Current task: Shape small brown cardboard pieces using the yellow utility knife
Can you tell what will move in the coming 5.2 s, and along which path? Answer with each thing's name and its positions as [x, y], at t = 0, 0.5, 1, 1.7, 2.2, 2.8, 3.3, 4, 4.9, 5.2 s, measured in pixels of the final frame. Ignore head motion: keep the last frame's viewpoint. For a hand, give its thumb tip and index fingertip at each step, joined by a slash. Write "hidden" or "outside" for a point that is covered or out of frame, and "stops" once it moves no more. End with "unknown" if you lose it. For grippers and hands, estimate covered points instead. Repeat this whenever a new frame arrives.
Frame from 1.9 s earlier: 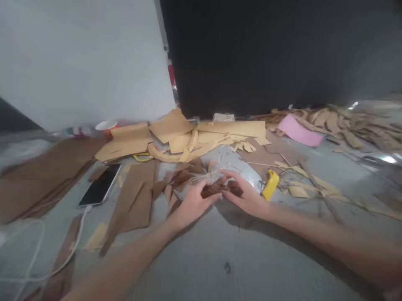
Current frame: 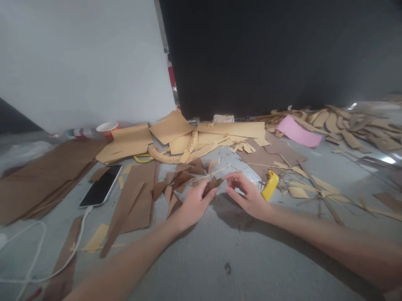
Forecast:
small folded brown cardboard piece: [213, 185] [214, 186] [217, 190] [218, 191] [219, 191] [219, 191] [217, 192] stops
left hand: [218, 188]/[218, 189] [218, 190]/[218, 192] [221, 195]/[220, 193] [220, 195]/[221, 196] [220, 196]/[220, 198] [222, 196]/[221, 195] [219, 195]/[219, 198] [218, 192]/[214, 177] [220, 194]/[219, 177] [220, 195]/[217, 178]
right hand: [228, 188]/[226, 180] [226, 189]/[220, 185] [225, 184]/[226, 189] [224, 191]/[222, 196] [227, 190]/[225, 192] [227, 191]/[226, 194] [224, 192]/[223, 195] [225, 188]/[221, 188] [227, 186]/[226, 183] [226, 186]/[225, 189]

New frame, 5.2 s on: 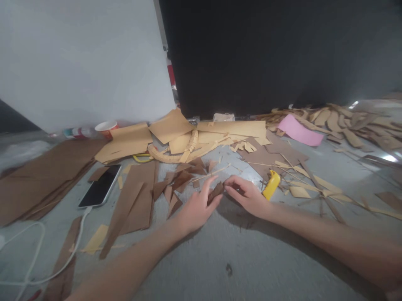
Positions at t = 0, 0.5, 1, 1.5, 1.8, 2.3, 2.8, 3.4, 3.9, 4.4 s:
small folded brown cardboard piece: [217, 191] [223, 178] [229, 178] [217, 191] stops
small angular brown cardboard scrap: [213, 166] [213, 166] [213, 166] [213, 166] [222, 158] [217, 168] [212, 181] [215, 179] stops
left hand: [221, 195]/[218, 178] [216, 189]/[217, 179] [217, 190]/[221, 175] [212, 187]/[217, 177] [228, 212]/[232, 206] [204, 179]/[209, 167] [214, 185]/[214, 187] [212, 181]/[212, 184] [208, 178]/[210, 178] [210, 179]/[211, 180]
right hand: [226, 186]/[226, 189] [233, 176]/[235, 179] [236, 168]/[237, 175] [227, 184]/[223, 181] [225, 158]/[230, 158] [221, 163]/[224, 167] [217, 184]/[218, 185] [219, 185]/[211, 173] [221, 185]/[213, 188] [219, 186]/[213, 187]

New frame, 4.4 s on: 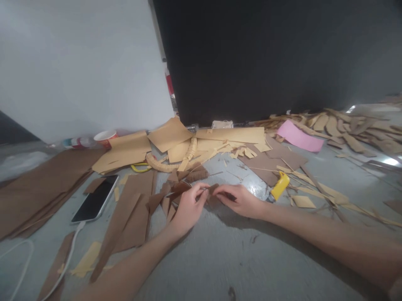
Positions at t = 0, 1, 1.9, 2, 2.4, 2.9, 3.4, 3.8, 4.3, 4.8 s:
small folded brown cardboard piece: [214, 201] [214, 201] [215, 193] [215, 193] [216, 189] [219, 182] [214, 193] [215, 196] [215, 193] [214, 192]
small angular brown cardboard scrap: [212, 189] [209, 188] [207, 188] [207, 188] [203, 185] [200, 175] [207, 188] stops
left hand: [210, 190]/[211, 190] [209, 189]/[210, 188] [211, 191]/[210, 187] [210, 191]/[210, 187] [208, 189]/[208, 186] [200, 185]/[199, 173] [209, 189]/[210, 190] [210, 191]/[211, 192] [210, 192]/[212, 197] [209, 190]/[209, 196]
right hand: [220, 196]/[213, 198] [220, 192]/[215, 179] [219, 187]/[225, 193] [220, 187]/[225, 194] [221, 181]/[225, 193] [226, 178]/[224, 168] [220, 200]/[213, 192] [219, 206]/[210, 200] stops

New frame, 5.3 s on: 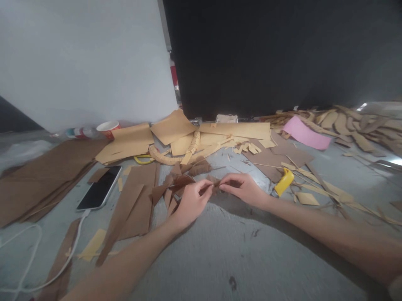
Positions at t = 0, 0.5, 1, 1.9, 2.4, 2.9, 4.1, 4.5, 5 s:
left hand: [214, 186]/[215, 191] [222, 194]/[220, 195] [221, 193]/[221, 196] [219, 191]/[218, 200] [221, 192]/[217, 201] [221, 192]/[215, 203] [217, 188]/[213, 199] [219, 190]/[217, 204] [219, 189]/[219, 203]
right hand: [219, 186]/[220, 189] [219, 188]/[219, 184] [220, 189]/[219, 184] [220, 188]/[220, 180] [221, 186]/[221, 181] [222, 187]/[221, 183] [221, 184]/[229, 196] stops

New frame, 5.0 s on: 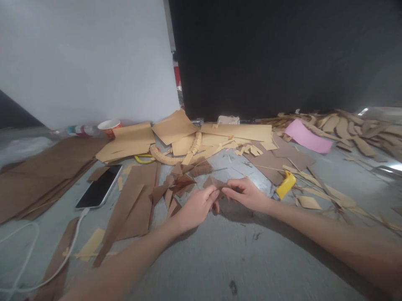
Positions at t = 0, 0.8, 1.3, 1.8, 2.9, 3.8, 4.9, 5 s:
left hand: [220, 190]/[220, 204] [223, 193]/[219, 205] [223, 193]/[223, 206] [222, 192]/[219, 204] [223, 195]/[218, 202] [218, 189]/[220, 190] [226, 214]/[228, 199] [224, 215]/[226, 199]
right hand: [222, 189]/[232, 200] [224, 185]/[232, 198] [222, 193]/[226, 198] [224, 185]/[228, 196] [225, 182]/[223, 184] [224, 184]/[225, 183] [225, 187]/[229, 193] [224, 187]/[229, 193]

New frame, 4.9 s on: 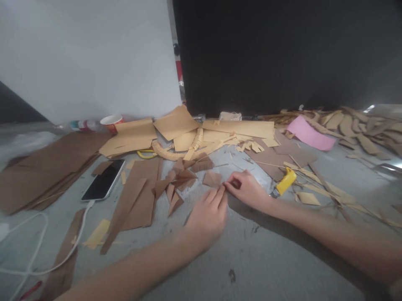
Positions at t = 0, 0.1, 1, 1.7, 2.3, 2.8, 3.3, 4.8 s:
left hand: [226, 208]/[229, 194] [224, 209]/[226, 194] [214, 202]/[225, 190] [211, 203]/[224, 188] [211, 203]/[224, 189] [211, 195]/[222, 185] [210, 195]/[220, 183] [209, 198]/[223, 187]
right hand: [225, 183]/[229, 188] [225, 182]/[230, 189] [226, 186]/[228, 193] [235, 195]/[225, 189] [238, 201]/[226, 185] [223, 196]/[225, 185] [225, 192]/[223, 183] [226, 180]/[228, 185]

